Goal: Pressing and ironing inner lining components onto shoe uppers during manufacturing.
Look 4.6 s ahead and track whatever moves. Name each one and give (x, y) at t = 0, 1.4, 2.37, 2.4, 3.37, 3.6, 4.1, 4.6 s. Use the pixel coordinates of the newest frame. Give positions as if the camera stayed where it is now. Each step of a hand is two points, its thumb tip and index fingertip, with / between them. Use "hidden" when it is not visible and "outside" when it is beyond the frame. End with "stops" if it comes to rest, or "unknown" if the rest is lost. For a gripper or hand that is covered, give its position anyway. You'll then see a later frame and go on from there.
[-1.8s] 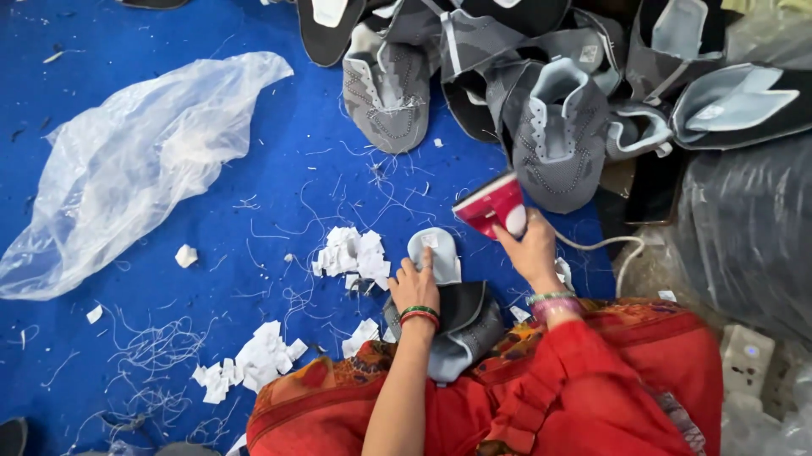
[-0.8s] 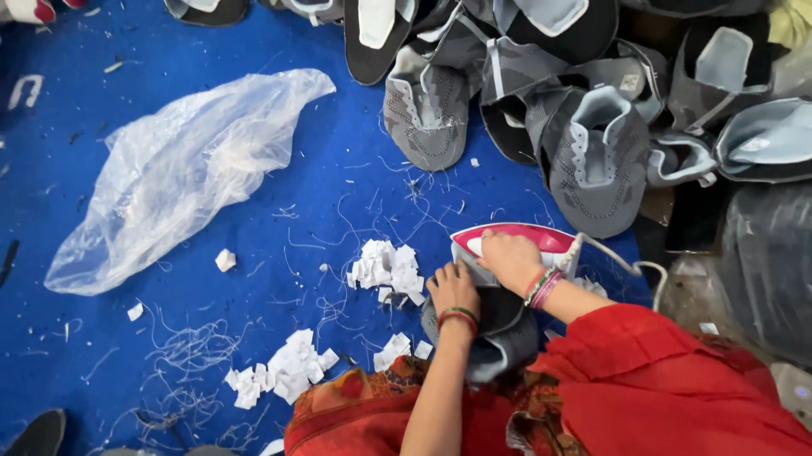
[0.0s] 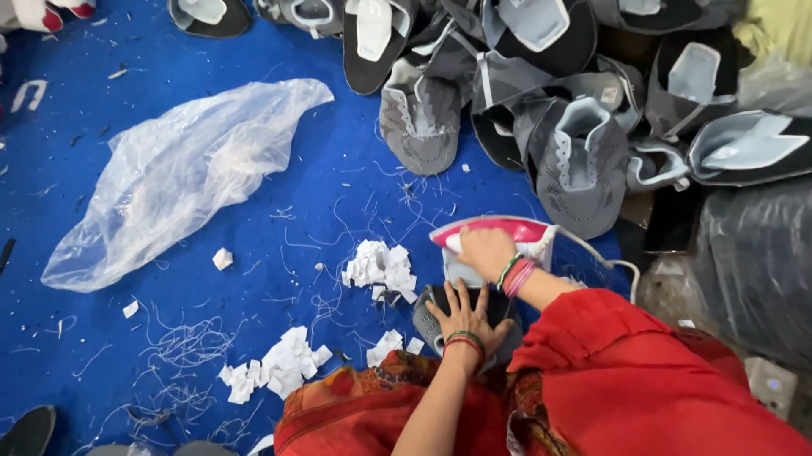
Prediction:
pink and white electric iron: (495, 239) (487, 249) (510, 213) (511, 211) (510, 223) stops
grey shoe upper: (467, 314) (467, 319) (464, 313) (464, 311) (457, 321) outside hidden hidden
left hand: (513, 322)/(483, 281) (510, 337)/(479, 293) (509, 324)/(480, 282) (509, 323)/(479, 281) (452, 262)/(440, 256) (502, 52)/outside outside outside
right hand: (459, 257)/(471, 238) (454, 250)/(462, 238) (512, 239)/(539, 224) (513, 245)/(543, 227) (523, 297)/(518, 292) (540, 302)/(531, 297) (609, 221)/(607, 222) (536, 247)/(529, 245)

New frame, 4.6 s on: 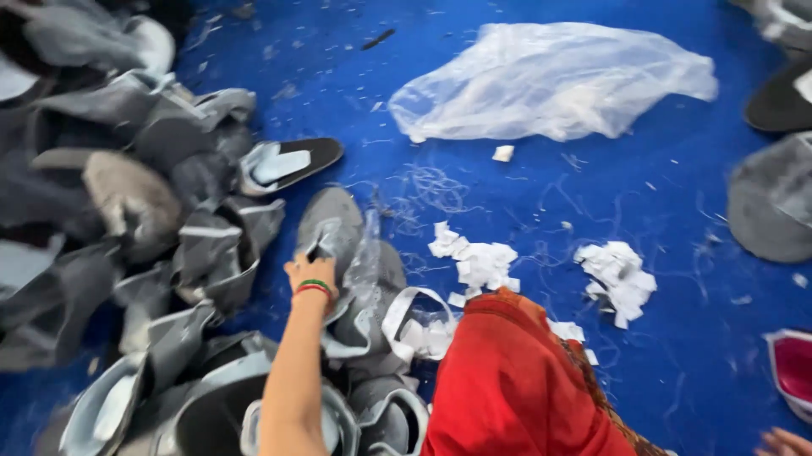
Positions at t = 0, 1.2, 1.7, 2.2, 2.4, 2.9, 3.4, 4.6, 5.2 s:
grey shoe upper: (329, 238) outside (692, 383) (727, 382) (726, 381) (712, 383) (688, 385) (667, 386) (671, 381)
small white label: hidden hidden hidden hidden hidden (605, 256) (632, 287) hidden (691, 329)
left hand: (330, 278)/(324, 268) (743, 379)/(729, 371) (624, 296)/(623, 291) (600, 283)/(599, 276) (613, 292)/(608, 273) (610, 273)/(605, 273) (631, 282)/(630, 281) (688, 323)/(680, 320) (661, 347)/(684, 326)
right hand: (795, 414)/(786, 404) outside/(791, 388) (628, 416)/(638, 380) (652, 404)/(692, 403) (654, 404)/(677, 395) (646, 398)/(660, 373) (641, 390)/(654, 381) (666, 388)/(694, 336) (658, 387)/(690, 337)

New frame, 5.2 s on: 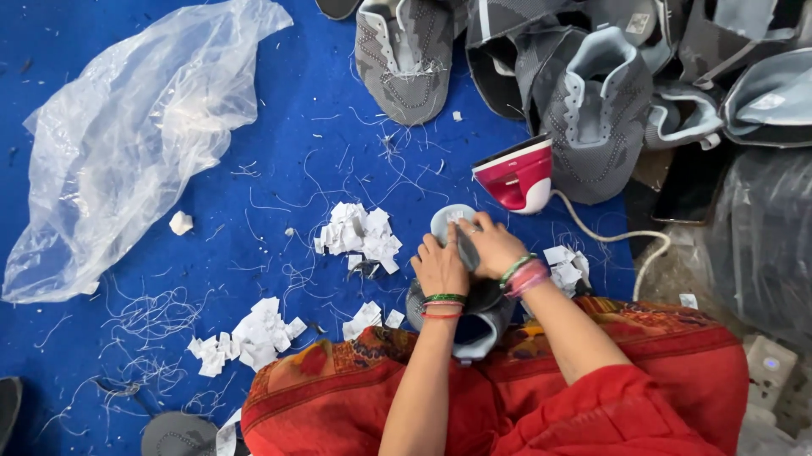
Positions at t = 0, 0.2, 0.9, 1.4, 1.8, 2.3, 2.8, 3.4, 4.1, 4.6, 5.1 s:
pink and white electric iron: (516, 175) (516, 175) (500, 224) (497, 217) (506, 227) (491, 218) (499, 224) (482, 196) (550, 205) (513, 183) (537, 197)
grey shoe upper: (179, 436) (179, 436) (179, 436) (179, 436) (179, 436) (179, 436) (179, 436) (179, 436) (179, 436) (179, 436) outside
left hand: (452, 251)/(450, 222) (451, 253)/(450, 221) (455, 262)/(454, 236) (515, 302)/(479, 261) (511, 304)/(477, 265) (511, 304)/(477, 264) (512, 306)/(476, 265) (516, 314)/(481, 268) (617, 387)/(606, 318) outside outside
right hand: (479, 275)/(462, 220) (501, 258)/(516, 235) (467, 229)/(486, 207) (458, 231)/(473, 208) (476, 246)/(488, 217) (459, 227)/(474, 196) (472, 231)/(485, 204) (449, 197)/(470, 173) (532, 224)/(547, 214) (519, 206)/(526, 187) (540, 252)/(535, 233)

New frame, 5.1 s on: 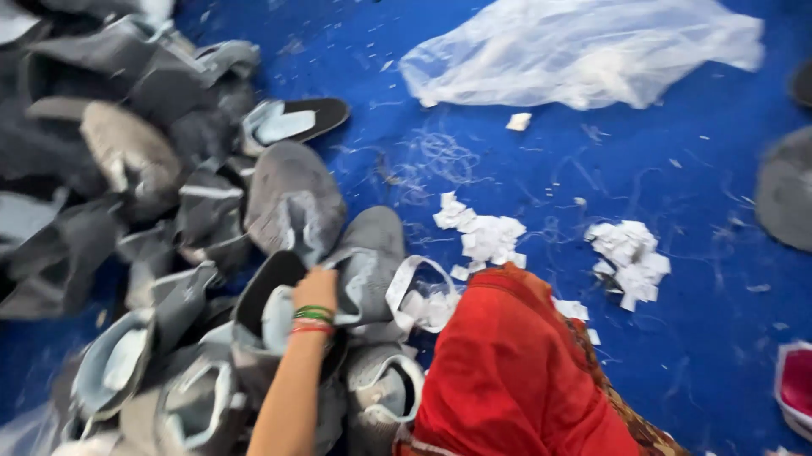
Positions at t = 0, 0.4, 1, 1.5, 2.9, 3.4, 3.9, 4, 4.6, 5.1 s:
grey shoe upper: (365, 263) (564, 237) outside (786, 441) (703, 383) (685, 391) (695, 402) (698, 404) (698, 407) (687, 407)
small white label: hidden hidden hidden hidden hidden (672, 315) (689, 327) (693, 330) (714, 344) (709, 344)
left hand: (328, 279)/(328, 279) (464, 251)/(470, 251) (736, 348)/(739, 284) (702, 359)/(681, 344) (484, 236)/(481, 222) (670, 304)/(679, 303) (708, 335)/(706, 332) (705, 336)/(705, 333) (674, 350)/(705, 334) (691, 331)/(689, 328)
right hand: (717, 429)/(727, 412) (712, 415)/(781, 338) (798, 423)/(770, 383) (683, 428)/(710, 411) (604, 396)/(628, 374) (639, 386)/(659, 371) (645, 389)/(735, 360) (647, 389)/(732, 350) (662, 395)/(721, 349) (642, 390)/(727, 354)

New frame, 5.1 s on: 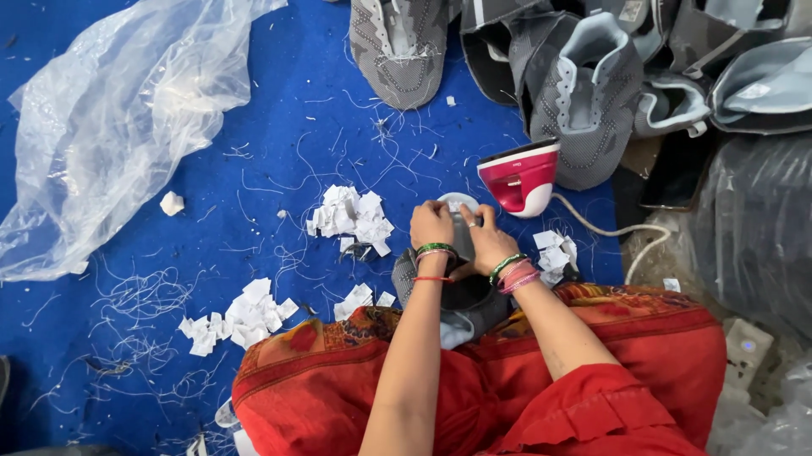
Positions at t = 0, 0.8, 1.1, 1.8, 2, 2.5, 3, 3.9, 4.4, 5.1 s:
pink and white electric iron: (520, 179) (520, 179) (520, 179) (508, 187) (510, 198) (507, 195) (488, 210) (479, 201) (466, 144) (550, 165)
grey shoe upper: (454, 285) (454, 285) (457, 283) (457, 279) (456, 282) (450, 283) (452, 283) (452, 279) (455, 273) outside
left hand: (442, 207)/(442, 205) (445, 239)/(450, 213) (446, 239)/(451, 212) (450, 238)/(454, 211) (450, 238)/(453, 210) (499, 291)/(469, 252) (502, 291)/(469, 249) (506, 296)/(470, 247) (506, 302)/(470, 249) outside
right hand: (454, 279)/(465, 202) (471, 267)/(462, 200) (473, 269)/(469, 206) (476, 202)/(508, 175) (471, 217)/(490, 189) (465, 214)/(484, 189) (457, 223)/(473, 197) (447, 213)/(462, 188) (445, 163)/(474, 141) (525, 174)/(545, 166)

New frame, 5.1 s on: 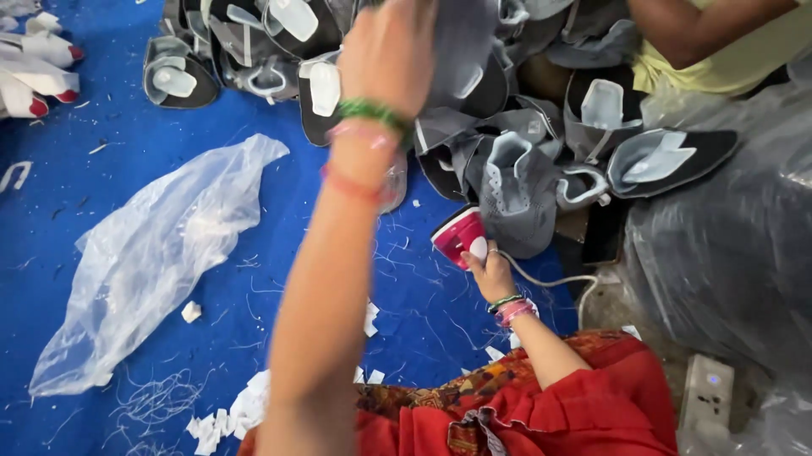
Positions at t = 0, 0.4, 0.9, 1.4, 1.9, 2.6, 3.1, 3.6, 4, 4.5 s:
pink and white electric iron: (462, 238) (453, 252) (447, 241) stops
grey shoe upper: hidden hidden outside outside (353, 302) (383, 320) (421, 335) (427, 335) (432, 343) (418, 342)
small white label: hidden hidden hidden hidden hidden hidden hidden (498, 298) (495, 294) (427, 303)
left hand: (431, 38)/(422, 47) (490, 349)/(493, 338) outside outside (336, 378)/(317, 362) (408, 330)/(392, 317) (419, 316)/(383, 298) (430, 335)/(420, 320) (439, 342)/(429, 327) (433, 335)/(427, 328)
right hand: (462, 252)/(479, 244) (459, 275)/(473, 259) unknown

